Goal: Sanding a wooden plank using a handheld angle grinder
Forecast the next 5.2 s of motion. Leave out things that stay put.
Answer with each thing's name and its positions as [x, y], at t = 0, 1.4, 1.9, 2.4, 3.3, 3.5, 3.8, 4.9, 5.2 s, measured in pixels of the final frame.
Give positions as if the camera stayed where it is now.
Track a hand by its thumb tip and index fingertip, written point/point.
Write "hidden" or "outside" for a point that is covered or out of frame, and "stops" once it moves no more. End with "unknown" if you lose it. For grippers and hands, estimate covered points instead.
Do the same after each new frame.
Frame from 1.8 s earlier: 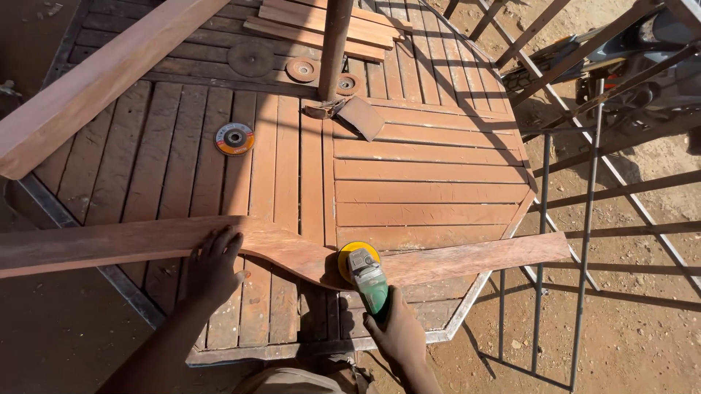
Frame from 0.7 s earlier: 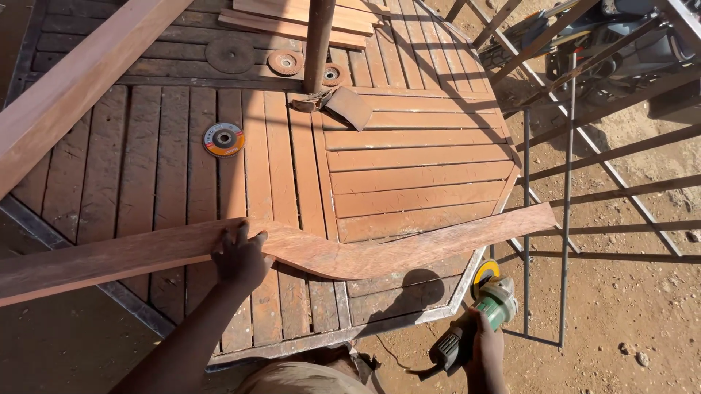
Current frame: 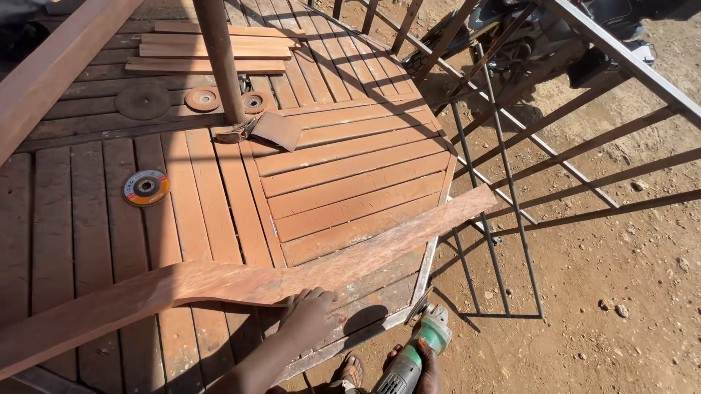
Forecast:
green angle grinder with yellow disc: [413, 356] outside [563, 385] [572, 343] [537, 326] [536, 322] [527, 322] [533, 317] [532, 317]
long curved wooden plank: [241, 285] [304, 347] [411, 318] [445, 316] [475, 309] [482, 306] stops
left hand: [340, 318]/[337, 298] [375, 336]/[345, 320] [482, 273]/[464, 276] [476, 272]/[472, 285] [491, 269]/[473, 274] [492, 263]/[477, 278] [489, 266]/[471, 275] stops
right hand: [420, 340]/[410, 339] outside unknown

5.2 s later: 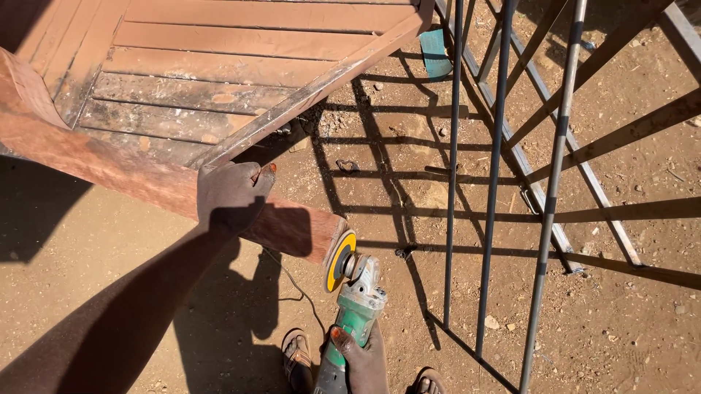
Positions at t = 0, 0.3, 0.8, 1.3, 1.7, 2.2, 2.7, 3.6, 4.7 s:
green angle grinder with yellow disc: [354, 315] [355, 318] [364, 301] [366, 303] [368, 289] [371, 292] [373, 281] [353, 319] [321, 333]
left hand: [272, 173]/[262, 179] [268, 179]/[256, 191] [274, 169]/[255, 194] [272, 172]/[259, 171] [271, 173]/[251, 195] [270, 172]/[248, 195] [270, 170]/[248, 194] [272, 168]/[249, 193] [269, 169]/[254, 191]
right hand: [335, 328]/[348, 312] [336, 333]/[350, 317] [346, 314]/[357, 299] [346, 315]/[358, 299] [351, 300]/[359, 291] [353, 305]/[362, 292] [356, 294]/[364, 282] [335, 338]/[344, 316] [305, 360]/[317, 323]

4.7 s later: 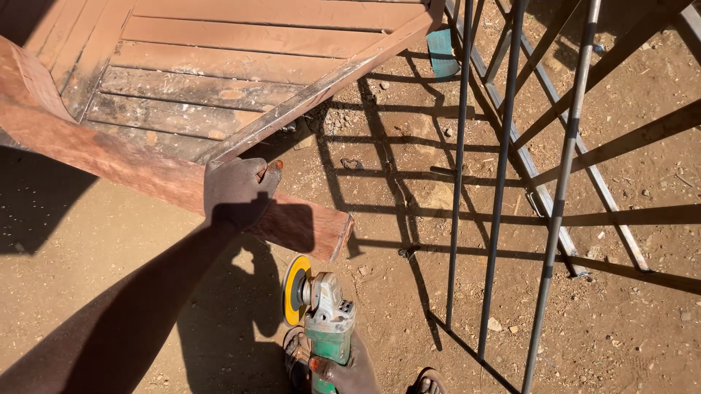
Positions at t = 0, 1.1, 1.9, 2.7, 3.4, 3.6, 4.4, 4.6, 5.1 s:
green angle grinder with yellow disc: [328, 331] [357, 342] [376, 319] [370, 300] [364, 314] [367, 312] [381, 282] [385, 277] [376, 290]
left hand: [278, 166]/[262, 188] [276, 164]/[268, 171] [276, 172]/[270, 165] [274, 168]/[268, 163] [275, 163]/[266, 164] [277, 163]/[264, 184] [277, 165]/[269, 168] [281, 165]/[272, 169] [279, 162]/[260, 192]
right hand: [311, 357]/[323, 320] [338, 345]/[360, 318] [398, 312]/[365, 318] [351, 305]/[361, 300] [342, 326]/[357, 311] [345, 323]/[356, 311] [360, 294]/[369, 284] [366, 286]/[372, 279] [358, 297]/[363, 294]

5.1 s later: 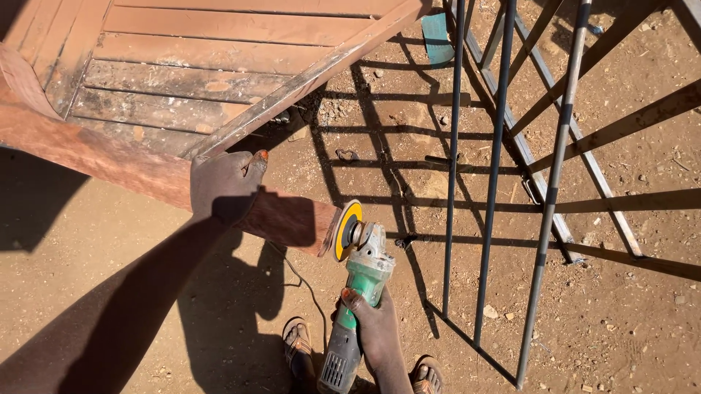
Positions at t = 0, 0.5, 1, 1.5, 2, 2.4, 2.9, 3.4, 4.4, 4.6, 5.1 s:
green angle grinder with yellow disc: [364, 282] [362, 290] [352, 294] [344, 306] [349, 307] [364, 289] [399, 236] [395, 220] [379, 233] [380, 247] [394, 236]
long curved wooden plank: [153, 174] [155, 173] [151, 173] [152, 172] [152, 174] [148, 176] [143, 182] stops
left hand: [264, 156]/[246, 186] [258, 167]/[255, 159] [262, 159]/[256, 160] [254, 166]/[250, 156] [263, 164]/[255, 168] [261, 155]/[252, 168] [222, 160]/[216, 150] [211, 162]/[202, 159] [208, 166]/[199, 155] [209, 167]/[203, 157] [207, 166]/[206, 156]
right hand: [345, 289]/[351, 286] [345, 296]/[351, 293] [333, 302]/[344, 297] [323, 318]/[335, 308] [332, 319]/[339, 314] [340, 303]/[355, 288] [385, 271]/[397, 233] [386, 252]/[392, 220] [383, 279]/[398, 241] [391, 292]/[412, 262] [394, 279]/[415, 249]

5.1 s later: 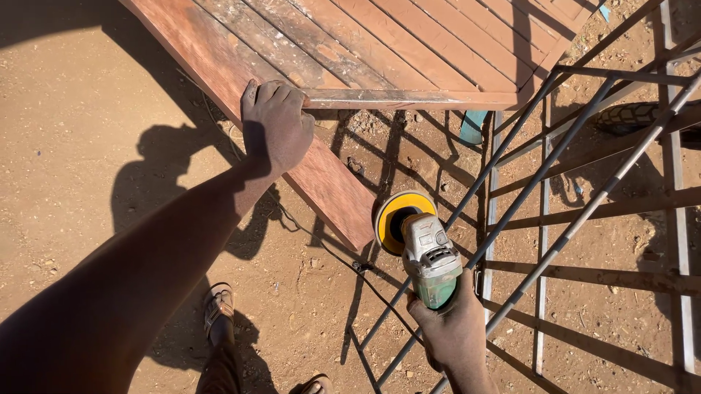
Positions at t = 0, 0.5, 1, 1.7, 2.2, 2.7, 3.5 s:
green angle grinder with yellow disc: [430, 265] [454, 251] [426, 252] [430, 253] [412, 276] [429, 276] [443, 261]
right hand: [414, 299]/[441, 285] [432, 285]/[456, 260] [409, 288]/[433, 265] [415, 289]/[441, 274] [406, 318]/[432, 295] [412, 311]/[438, 295] [419, 289]/[446, 270]

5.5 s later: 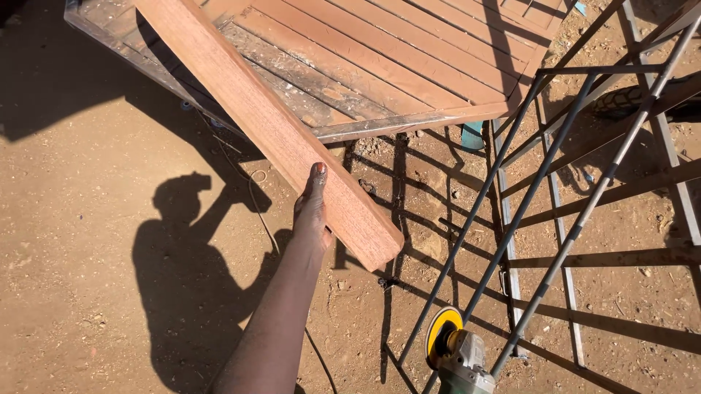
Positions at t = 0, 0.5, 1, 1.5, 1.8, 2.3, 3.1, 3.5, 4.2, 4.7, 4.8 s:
green angle grinder with yellow disc: hidden hidden [450, 343] [432, 285] [432, 280] [420, 292] [421, 297] [425, 292] [441, 284] [431, 287] [429, 288]
long curved wooden plank: [261, 118] [281, 124] [307, 149] [312, 171] [313, 172] [315, 173] [316, 176] stops
left hand: [323, 176]/[315, 180] [333, 185]/[329, 213] [348, 138]/[327, 107] [341, 140]/[326, 125] [339, 140]/[324, 128] [339, 141]/[326, 130] stops

